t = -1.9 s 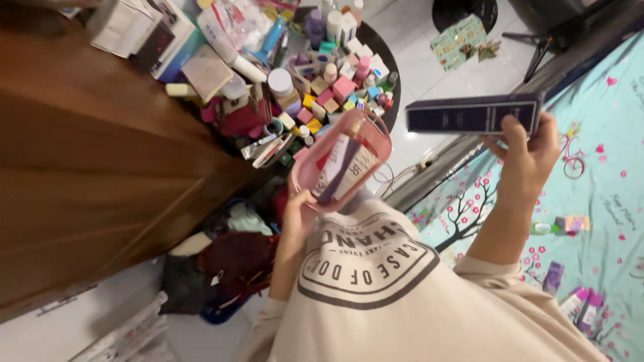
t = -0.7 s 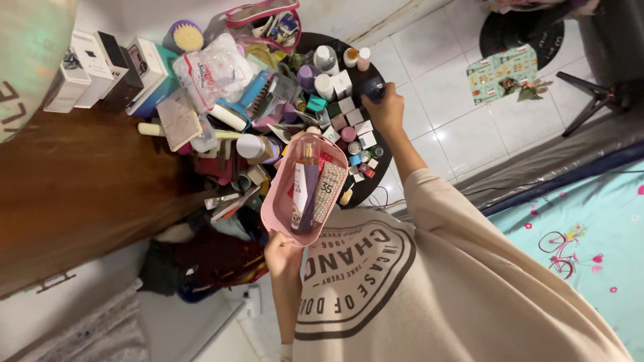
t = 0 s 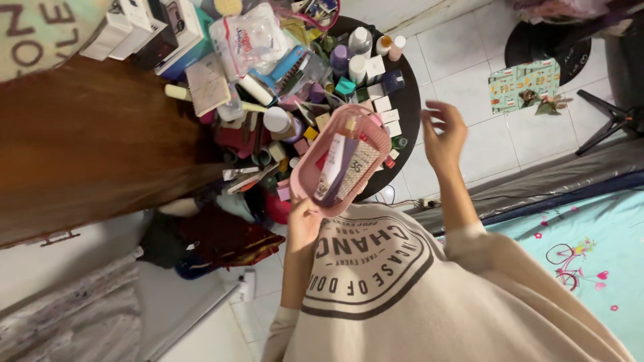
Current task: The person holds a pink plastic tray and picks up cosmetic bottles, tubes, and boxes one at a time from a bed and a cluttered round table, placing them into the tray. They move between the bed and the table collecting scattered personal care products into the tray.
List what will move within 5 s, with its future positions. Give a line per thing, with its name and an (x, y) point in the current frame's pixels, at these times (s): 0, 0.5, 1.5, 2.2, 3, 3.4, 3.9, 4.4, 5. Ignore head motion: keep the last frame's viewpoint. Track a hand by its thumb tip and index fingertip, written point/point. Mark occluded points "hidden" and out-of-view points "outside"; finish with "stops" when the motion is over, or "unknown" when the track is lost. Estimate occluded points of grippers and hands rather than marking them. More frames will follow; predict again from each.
pink plastic tray: (340, 161) (339, 188) (348, 156) (348, 154) (332, 175) (317, 193) (285, 200) (242, 216) (243, 211)
purple mist bottle with gold top: (339, 159) (338, 195) (426, 100) (401, 99) stops
bright pink-red tube: (322, 161) (323, 184) (348, 145) (347, 142) (324, 172) (312, 190) (274, 198) (327, 178) (330, 178)
cream sunscreen tube marked 35: (357, 169) (359, 167) (363, 164) (361, 162) (335, 192) (326, 206) (295, 206) (253, 219) (255, 213)
left hand: (313, 205)/(304, 186) (314, 225)/(301, 184) (326, 194)/(312, 164) (327, 192)/(314, 162) (310, 212)/(296, 179) (294, 225)/(283, 191) (263, 240)/(251, 208) (224, 258)/(214, 231) (226, 252)/(216, 224)
right hand: (423, 111)/(428, 103) (331, 169)/(362, 143) (413, 102)/(434, 89) (390, 105)/(406, 87) (339, 164)/(338, 155) (331, 179)/(325, 170) (290, 191)/(288, 179) (330, 174)/(331, 169) (333, 177)/(335, 175)

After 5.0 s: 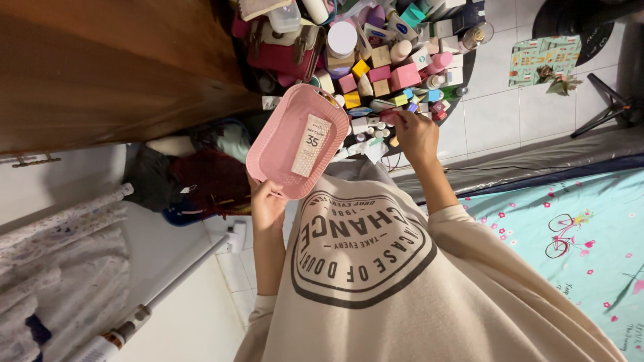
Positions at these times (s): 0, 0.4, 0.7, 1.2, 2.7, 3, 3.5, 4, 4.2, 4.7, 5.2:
pink plastic tray: (298, 142) (303, 141) (301, 139) (308, 134) (296, 137) (301, 136) (320, 134) (311, 138) (302, 139) (310, 141) (310, 139)
bright pink-red tube: (392, 118) (388, 119) (388, 117) (371, 106) (304, 118) (310, 116) (326, 121) (381, 123) (413, 130) (394, 117) (385, 112)
cream sunscreen tube marked 35: (311, 146) (317, 145) (314, 144) (319, 139) (311, 143) (316, 143) (331, 143) (322, 143) (315, 145) (323, 147) (323, 144)
left hand: (277, 186)/(263, 154) (280, 181)/(283, 169) (277, 180)/(281, 167) (284, 175)/(270, 141) (274, 183)/(266, 156) (277, 181)/(269, 154) (295, 175)/(281, 141) (285, 179)/(271, 144) (279, 179)/(266, 146) (285, 181)/(275, 150) (284, 181)/(275, 151)
right hand: (396, 116)/(399, 114) (391, 119)/(395, 120) (393, 118)/(397, 117) (400, 107)/(405, 100) (380, 106)/(376, 106) (376, 105)/(377, 101) (361, 108)/(361, 98) (407, 117)/(412, 108) (432, 121)/(439, 116) (406, 110)/(409, 109) (391, 106)/(391, 107)

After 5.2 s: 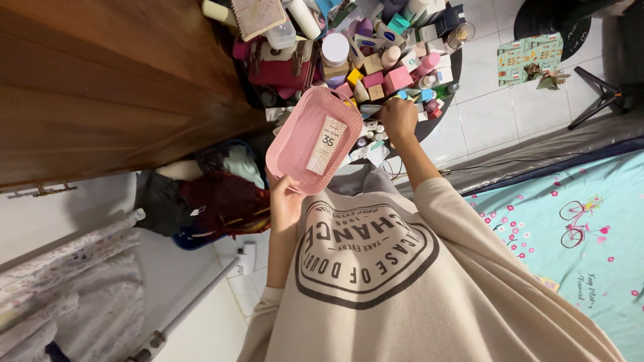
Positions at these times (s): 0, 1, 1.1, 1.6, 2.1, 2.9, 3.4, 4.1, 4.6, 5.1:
pink plastic tray: (314, 141) (314, 137) (309, 137) (288, 141) (293, 140) (291, 144) (346, 121) (386, 218) (405, 322) outside
cream sunscreen tube marked 35: (327, 145) (321, 148) (315, 149) (414, 139) (356, 146) (356, 146) hidden hidden hidden hidden
left hand: (293, 182)/(282, 155) (289, 177)/(274, 144) (284, 179)/(268, 145) (265, 183)/(253, 151) (271, 184)/(258, 153) (270, 189)/(261, 162) (314, 163)/(306, 131) (335, 221)/(355, 183) (370, 308)/(396, 282) outside
right hand: (387, 107)/(388, 108) (328, 128)/(322, 125) (329, 134)/(322, 130) (426, 145)/(437, 135) (358, 152)/(358, 149) (369, 142)/(373, 144) (465, 148)/(455, 172) (428, 307)/(405, 307) outside outside

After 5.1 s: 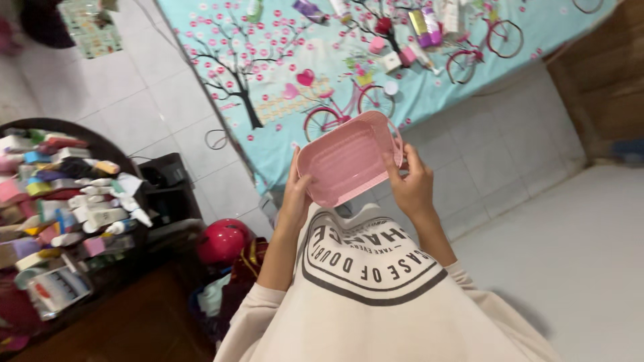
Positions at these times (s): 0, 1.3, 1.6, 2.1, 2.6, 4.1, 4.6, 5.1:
pink plastic tray: (349, 159) (355, 59) (366, 76) (368, 72) (343, 53) (335, 64) (356, 49) (400, 46)
purple spray can with white label: outside outside outside outside outside (339, 67) (358, 60) (404, 62)
white spray can with magenta cap: (340, 8) (340, 8) (340, 8) (340, 8) (340, 8) (333, 12) outside (405, 31)
left hand: (311, 179)/(297, 150) (330, 68)/(319, 71) (349, 90)/(335, 93) (354, 84)/(342, 93) (324, 65)/(313, 72) (318, 81)/(304, 86) (335, 64)/(322, 64) (375, 50)/(367, 47)
right hand: (388, 156)/(395, 145) (419, 82)/(424, 68) (408, 79)/(397, 50) (396, 73)/(390, 58) (357, 9)/outside (335, 27)/(345, 17) outside (432, 28)/(422, 20)

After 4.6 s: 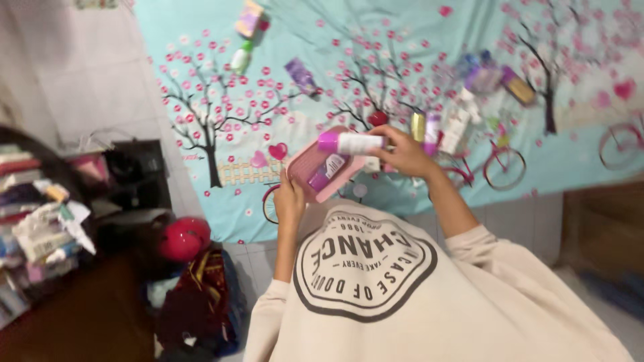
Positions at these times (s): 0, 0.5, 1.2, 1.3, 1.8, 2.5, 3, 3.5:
pink plastic tray: (325, 166) (367, 187) (373, 205) (370, 202) (392, 204) (416, 199) (448, 164) (441, 162)
purple spray can with white label: (327, 171) (376, 200) (387, 207) (384, 206) (397, 221) (430, 212) (474, 165) (467, 162)
white spray can with magenta cap: (352, 143) (371, 182) (363, 193) (363, 192) (383, 192) (405, 188) (441, 152) (431, 155)
lilac spray can with magenta cap: (432, 134) (432, 134) (429, 132) (429, 133) (422, 212) (416, 193) (453, 153) (444, 153)
gold spray can with purple cap: (517, 85) (517, 85) (517, 85) (517, 85) (517, 85) (517, 85) (517, 85) (507, 93)
left hand: (295, 181)/(284, 170) (334, 190)/(332, 176) (345, 223)/(336, 210) (343, 221)/(333, 207) (359, 216)/(354, 204) (390, 218)/(380, 207) (432, 186)/(422, 181) (431, 188)/(418, 183)
right hand: (371, 152)/(370, 138) (402, 189)/(394, 176) (423, 150)/(438, 141) (420, 151)/(429, 149) (433, 231)/(438, 216) (484, 202)/(493, 188) (525, 117)/(536, 102) (505, 117)/(513, 113)

